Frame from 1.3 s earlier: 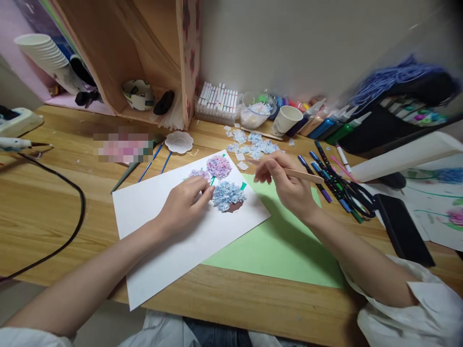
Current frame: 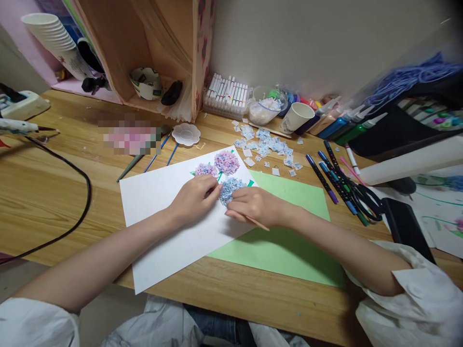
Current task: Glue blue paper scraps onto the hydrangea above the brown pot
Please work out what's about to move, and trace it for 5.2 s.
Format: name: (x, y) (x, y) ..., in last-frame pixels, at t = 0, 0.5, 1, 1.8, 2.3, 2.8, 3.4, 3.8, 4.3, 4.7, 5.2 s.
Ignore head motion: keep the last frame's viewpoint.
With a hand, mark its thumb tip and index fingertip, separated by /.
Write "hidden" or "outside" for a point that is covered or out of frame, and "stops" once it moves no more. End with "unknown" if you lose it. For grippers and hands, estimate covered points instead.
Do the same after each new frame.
wooden craft stick: (253, 221) (298, 177) (268, 173) (290, 213) (284, 224) (276, 220) (266, 176) (275, 186) (265, 183) (269, 172) (278, 167)
blue paper scrap: hidden hidden (251, 161) (247, 213) (244, 202) (244, 199) hidden hidden hidden hidden hidden
left hand: (221, 187)/(212, 199) (222, 187)/(213, 199) (218, 181)/(212, 193) (240, 210)/(239, 215) (236, 201)/(235, 205) (235, 193)/(233, 198) (223, 183)/(221, 195) (223, 184)/(221, 196) stops
right hand: (226, 211)/(241, 219) (269, 164)/(261, 183) (257, 165)/(256, 167) (270, 199)/(266, 206) (275, 212)/(267, 225) (264, 207)/(260, 218) (249, 169)/(252, 188) (261, 171)/(261, 191) (250, 172)/(254, 192) (257, 159)/(261, 176) (265, 164)/(267, 165)

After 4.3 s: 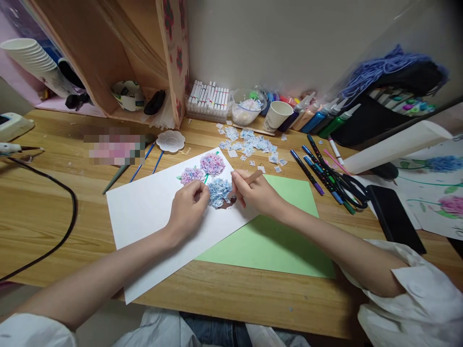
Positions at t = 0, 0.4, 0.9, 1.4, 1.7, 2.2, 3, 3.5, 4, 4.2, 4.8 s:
wooden craft stick: (246, 182) (248, 171) (261, 165) (267, 169) (255, 192) (269, 212) (262, 211) (258, 212) (265, 212) (268, 211) (263, 211)
blue paper scrap: hidden hidden (245, 157) (239, 171) (229, 202) (227, 206) (228, 204) (225, 205) (227, 206) (228, 205) (229, 202)
left hand: (207, 188)/(205, 200) (206, 187)/(204, 200) (206, 187)/(204, 201) (210, 190)/(210, 200) (225, 203)/(224, 205) (222, 208)/(221, 212) (223, 208)/(219, 207) (215, 200)/(209, 210) (225, 208)/(219, 211) (226, 207)/(221, 209) (222, 199)/(219, 202)
right hand: (231, 173)/(236, 191) (236, 159)/(242, 176) (248, 163)/(250, 164) (241, 171)/(252, 169) (232, 199)/(243, 193) (263, 201)/(251, 223) (251, 202)/(245, 221) (248, 204)/(245, 224) (255, 201)/(248, 223) (261, 198)/(251, 220) (256, 202)/(247, 220)

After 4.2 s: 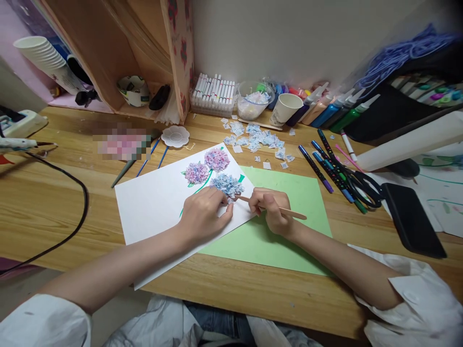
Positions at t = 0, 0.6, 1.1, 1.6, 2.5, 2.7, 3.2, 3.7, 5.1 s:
wooden craft stick: (272, 207) (270, 208) (268, 211) (261, 207) (298, 192) (295, 202) (297, 235) (313, 173) (303, 157)
white sheet with hydrangea artwork: (187, 213) (187, 213) (187, 213) (187, 213) (184, 214) (185, 217) (184, 221) (203, 201) (205, 218)
left hand: (230, 203)/(225, 205) (226, 195)/(223, 198) (226, 194)/(222, 196) (217, 185)/(214, 193) (178, 163)/(177, 164) (176, 164)/(177, 166) (191, 154)/(184, 165) (223, 149)/(216, 155) (185, 161)/(183, 169)
right hand: (265, 194)/(255, 216) (260, 199)/(250, 216) (254, 202)/(247, 217) (246, 199)/(242, 212) (284, 178)/(276, 199) (283, 189)/(276, 210) (283, 224)/(279, 252) (296, 175)/(289, 176) (290, 157)/(293, 158)

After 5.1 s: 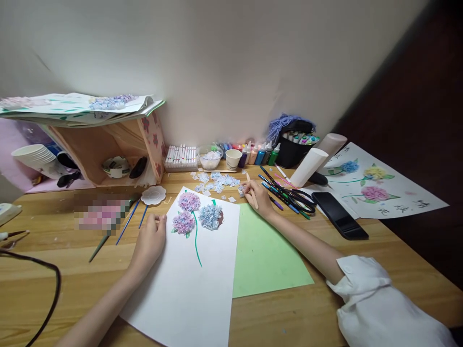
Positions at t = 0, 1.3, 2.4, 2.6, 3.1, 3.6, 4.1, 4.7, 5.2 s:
wooden craft stick: (252, 191) (258, 190) (253, 205) stops
white sheet with hydrangea artwork: (190, 265) (220, 229) stops
small plastic bag of brown clay: hidden hidden hidden hidden (249, 142) (252, 137) (259, 171) (258, 175) (277, 175)
left hand: (166, 216)/(165, 223) (164, 219)/(163, 232) (199, 194)/(192, 207) (228, 176)/(222, 188) (233, 164)/(227, 177) (259, 145)/(255, 156) (261, 166)/(256, 180) (264, 164)/(259, 170) (285, 164)/(278, 176)
right hand: (246, 192)/(247, 193) (246, 188)/(252, 189) (268, 165)/(262, 165) (267, 146)/(262, 145) (250, 134)/(249, 132) (263, 126)/(261, 131) (269, 165)/(270, 166) (267, 174)/(260, 168) (278, 172)/(274, 165)

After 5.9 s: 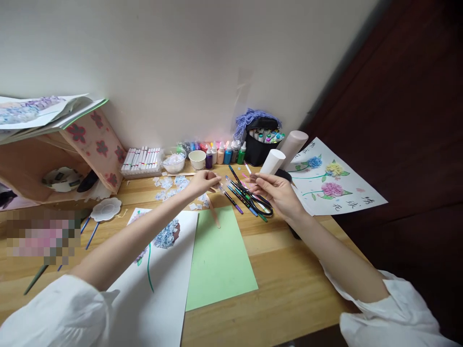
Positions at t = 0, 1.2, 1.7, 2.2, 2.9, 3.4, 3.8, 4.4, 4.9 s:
small plastic bag of brown clay: (250, 185) (213, 187) stops
small lump of brown clay: (218, 182) (175, 236) stops
left hand: (224, 178)/(214, 184) (117, 241)/(125, 240) (173, 271)/(180, 254) (178, 276)/(186, 260) (177, 276)/(186, 260) (177, 277)/(186, 259) (177, 271)/(183, 254) (177, 271)/(184, 251) (178, 270)/(183, 248)
right hand: (256, 180)/(251, 176) (176, 235)/(180, 234) (179, 235)/(180, 235) (182, 247)/(175, 238) (185, 251)/(175, 243) (188, 245)/(174, 235) (190, 243)/(176, 234) (194, 241)/(181, 238) (195, 240)/(180, 233)

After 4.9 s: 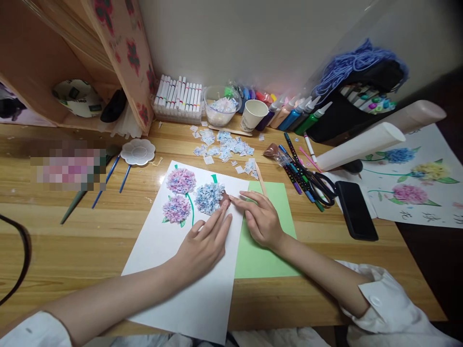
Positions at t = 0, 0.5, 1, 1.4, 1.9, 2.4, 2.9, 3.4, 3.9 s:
white sheet with hydrangea artwork: (183, 246) (183, 246) (183, 246) (183, 246) (183, 246) (183, 246) (183, 246) (193, 232) (192, 231)
small lump of brown clay: (225, 201) (226, 202) (226, 205) (224, 206) (225, 205) (224, 205) (224, 204) (225, 189) (226, 189)
left hand: (223, 237)/(231, 216) (226, 234)/(232, 215) (223, 230)/(228, 220) (224, 254)/(225, 248) (225, 255)/(225, 249) (224, 255)/(224, 250) (225, 254)/(225, 248) (231, 231)/(231, 228) (230, 231)/(232, 228)
right hand: (248, 212)/(232, 200) (238, 212)/(227, 200) (239, 215)/(227, 201) (238, 215)/(226, 201) (242, 211)/(231, 199) (237, 210)/(227, 202) (239, 207)/(228, 200) (241, 200)/(227, 193) (242, 201)/(226, 192)

